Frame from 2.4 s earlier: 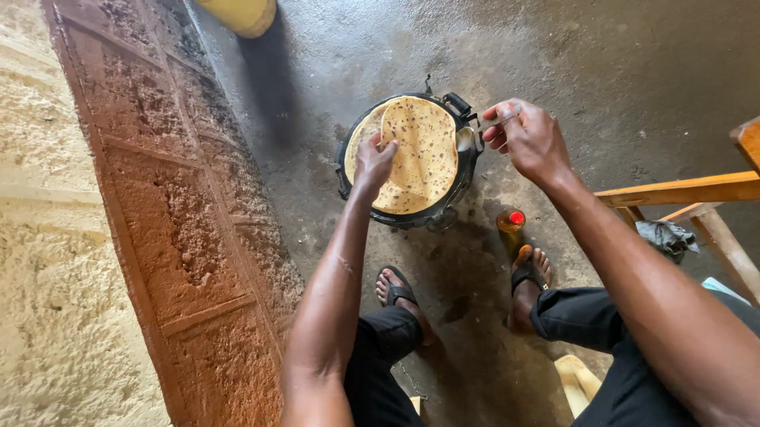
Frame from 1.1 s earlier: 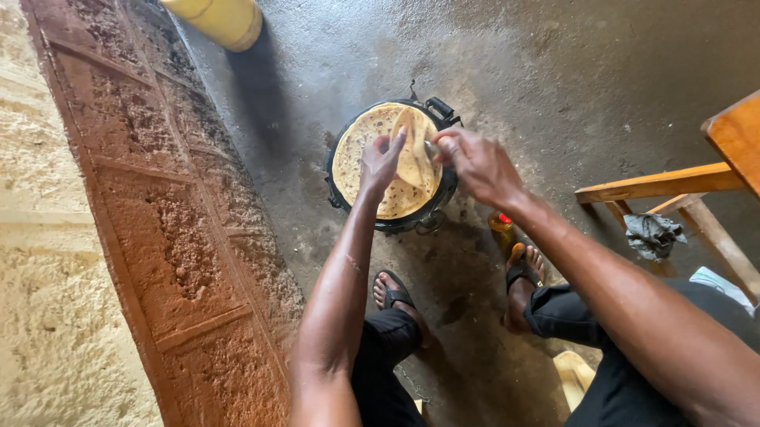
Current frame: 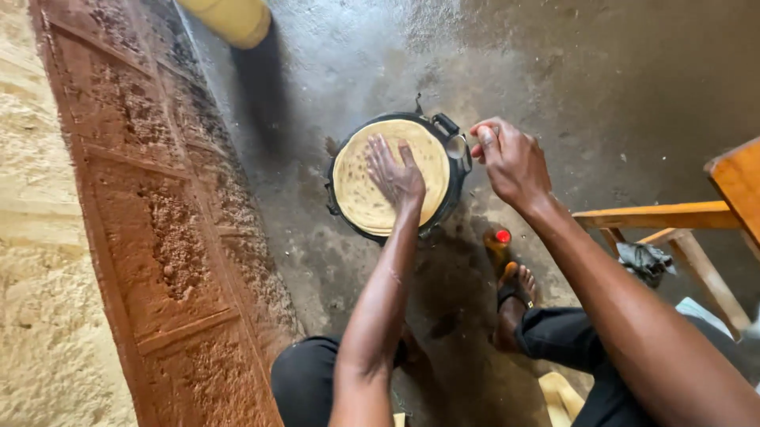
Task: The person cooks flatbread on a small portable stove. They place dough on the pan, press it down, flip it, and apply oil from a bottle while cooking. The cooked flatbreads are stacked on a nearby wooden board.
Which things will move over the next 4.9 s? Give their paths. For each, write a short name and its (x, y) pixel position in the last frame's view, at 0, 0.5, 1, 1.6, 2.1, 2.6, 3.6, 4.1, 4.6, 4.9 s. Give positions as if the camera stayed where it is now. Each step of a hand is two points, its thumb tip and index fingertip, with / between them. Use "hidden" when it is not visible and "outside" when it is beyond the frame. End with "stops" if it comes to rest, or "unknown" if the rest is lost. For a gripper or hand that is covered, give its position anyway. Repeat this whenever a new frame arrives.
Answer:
stack of cooked flatbreads: (391, 177) (380, 174) (389, 175) (391, 181) (364, 180) (392, 177) (393, 177) (392, 177) (366, 166) (474, 198)
metal spoon: (463, 145) (458, 147) (458, 140) (443, 165) (428, 138) (463, 142) (459, 139) (465, 144) (371, 183) (478, 231)
left hand: (405, 141)/(381, 134) (406, 149)/(378, 135) (419, 160)/(396, 141) (343, 158)/(354, 153) (351, 169)/(348, 168) (417, 164)/(412, 166) (429, 161)/(422, 152) (389, 156)/(382, 141) (385, 142)/(383, 124) (465, 110)/(466, 91)
right hand: (485, 130)/(473, 134) (479, 134)/(467, 136) (476, 136)/(466, 133) (462, 152)/(447, 155) (466, 132)/(445, 133) (496, 130)/(478, 134) (494, 123)/(478, 131) (497, 124)/(478, 135) (345, 222)/(353, 221) (437, 276)/(440, 271)

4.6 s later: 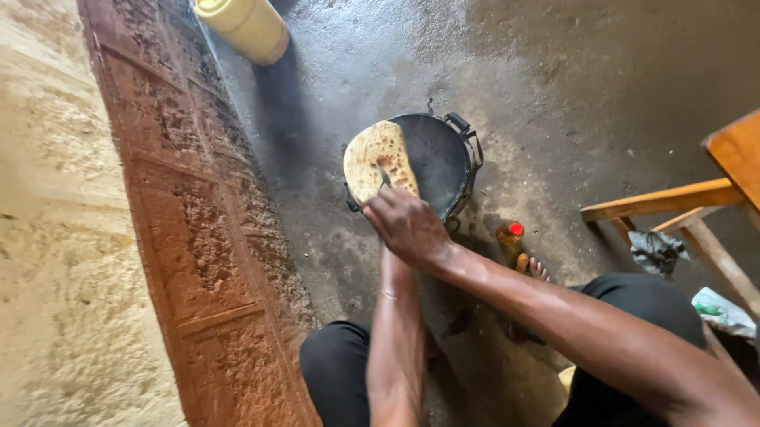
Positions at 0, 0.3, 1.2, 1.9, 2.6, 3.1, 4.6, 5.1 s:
stack of cooked flatbreads: (380, 166) (476, 186) (749, 183) outside stops
metal spoon: (386, 176) (486, 211) outside stops
raw dough disc: hidden outside outside outside (727, 198) (510, 284) (411, 251) (416, 317)
left hand: (397, 145)/(395, 131) (469, 113)/(470, 97) outside outside outside (581, 241)/(591, 251) (429, 229)/(433, 237) (420, 278)/(422, 279)
right hand: (363, 211)/(370, 212) (447, 251)/(450, 249) outside outside outside (700, 399)/(684, 392) (696, 393)/(683, 388) (692, 393)/(680, 390)

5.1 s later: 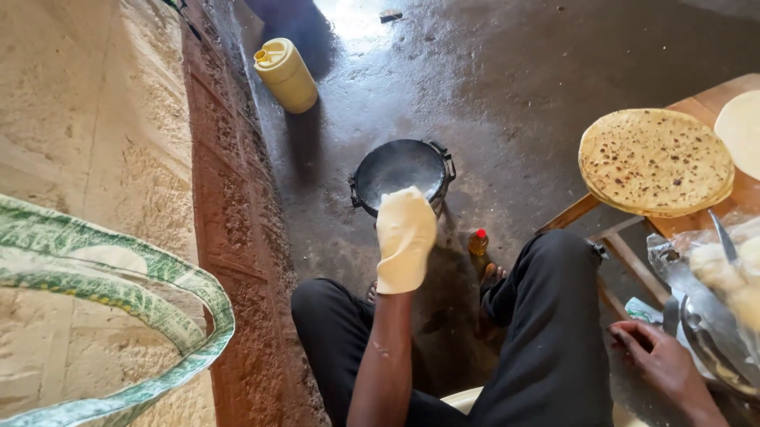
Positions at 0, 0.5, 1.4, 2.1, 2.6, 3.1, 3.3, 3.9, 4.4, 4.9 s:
metal spoon: (723, 236) (723, 236) (723, 236) (723, 236) (723, 236) (723, 236) (723, 236) (723, 236) (723, 236) (708, 218)
raw dough disc: (405, 240) (405, 270) (419, 276) (388, 168) (398, 171) stops
left hand: (409, 211)/(411, 215) (407, 232)/(407, 237) (418, 255)/(423, 266) (399, 160)/(394, 153) (427, 166)/(399, 154) (432, 167)/(413, 154) (435, 168)/(423, 156) (463, 176)/(454, 155) (553, 181)/(547, 170) (573, 156)/(568, 162)
right hand: (617, 330)/(611, 333) (616, 335)/(609, 337) (638, 322)/(631, 321) (443, 117)/(441, 117) (443, 110)/(439, 110) (444, 109)/(440, 109) (442, 109)/(438, 110) (453, 111)/(450, 111) (580, 150)/(580, 149) (704, 233)/(706, 233)

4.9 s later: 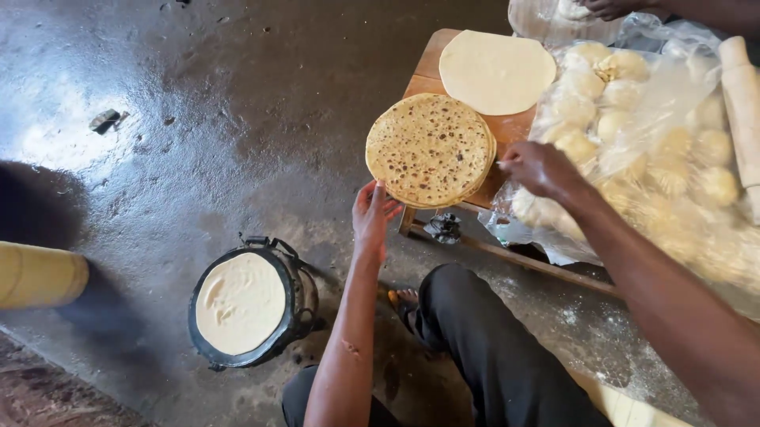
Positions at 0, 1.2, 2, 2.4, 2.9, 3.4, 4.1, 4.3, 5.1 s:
stack of cooked flatbreads: (430, 151) (428, 157) (245, 286) (251, 286) (250, 290) (234, 292) (244, 300) (241, 300) (238, 308)
metal spoon: (503, 165) (449, 107) (220, 257) (232, 258) (202, 288) (212, 241) (243, 245) (246, 243) (196, 291)
left hand: (379, 181)/(380, 181) (386, 179)/(375, 170) (215, 308)/(205, 303) (220, 311)/(211, 306) (228, 306)/(199, 297) (268, 273)/(245, 254) (233, 275)/(221, 276) (212, 300)/(206, 300) (222, 291)/(229, 296)
right hand: (508, 170)/(507, 167) (450, 133)/(473, 130) (263, 257)/(267, 253) (275, 258)/(281, 256) (256, 274)/(255, 273) (258, 232)/(250, 231) (261, 229)/(263, 235) (272, 235)/(267, 238) (250, 238)/(248, 258)

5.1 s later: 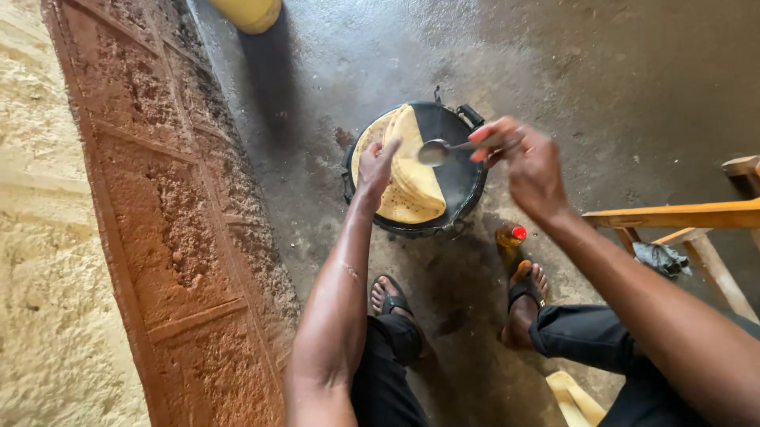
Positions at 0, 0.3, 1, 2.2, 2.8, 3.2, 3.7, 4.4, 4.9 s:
stack of cooked flatbreads: (398, 166) (399, 170) (397, 163) (402, 166) (398, 165) (408, 162) (404, 170) (409, 161) (402, 150)
metal spoon: (451, 149) (563, 201) hidden (600, 133) (594, 156) (584, 131) (570, 99) (571, 91) (580, 94)
oil bottle with red cap: (511, 244) (511, 244) (506, 246) (502, 162) (501, 134) (467, 95) (486, 58) (496, 35) (507, 30)
left hand: (399, 140)/(393, 146) (405, 151)/(394, 145) (410, 153)/(390, 144) (427, 153)/(414, 143) (431, 147)/(415, 140) (442, 158)/(436, 133) (441, 158)/(428, 128) (452, 144)/(428, 115) (444, 142)/(418, 113)
right hand: (505, 122)/(475, 140) (562, 121)/(549, 158) (493, 251)/(506, 218) (522, 177)/(526, 150) (492, 164)/(518, 129) (436, 123)/(474, 86) (450, 93)/(491, 52) (457, 70)/(505, 34) (462, 72)/(513, 33)

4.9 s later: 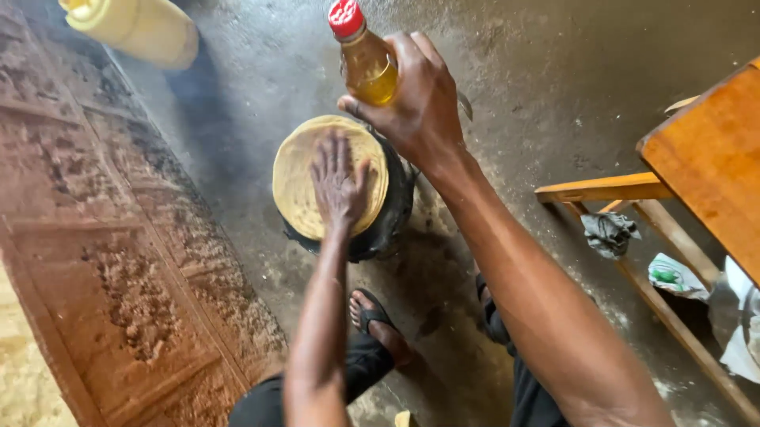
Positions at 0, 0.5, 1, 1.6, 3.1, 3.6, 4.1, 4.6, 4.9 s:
stack of cooked flatbreads: (330, 178) (336, 191) (339, 187) (340, 192) (333, 193) stops
metal spoon: (464, 107) (472, 110) (481, 109) (476, 117) hidden (516, 123) (497, 121) (426, 152) (387, 169)
oil bottle with red cap: (367, 63) (380, 65) (389, 60) (386, 64) (396, 108) (463, 209) (458, 242) (460, 242) hidden
left hand: (368, 162)/(340, 135) (375, 164)/(349, 139) (379, 174)/(358, 141) (372, 172)/(344, 146) (362, 161)/(342, 140) (456, 193)/(451, 184) (465, 232)/(458, 215) (480, 306)/(469, 286) (388, 250)/(363, 226)
right hand: (341, 109)/(380, 60) (353, 109)/(389, 59) (359, 105)/(401, 59) (354, 106)/(397, 63) (383, 154)/(409, 108) (396, 120)/(401, 123) (388, 91)/(395, 89) (378, 72)/(374, 84) (291, 170)/(303, 163)

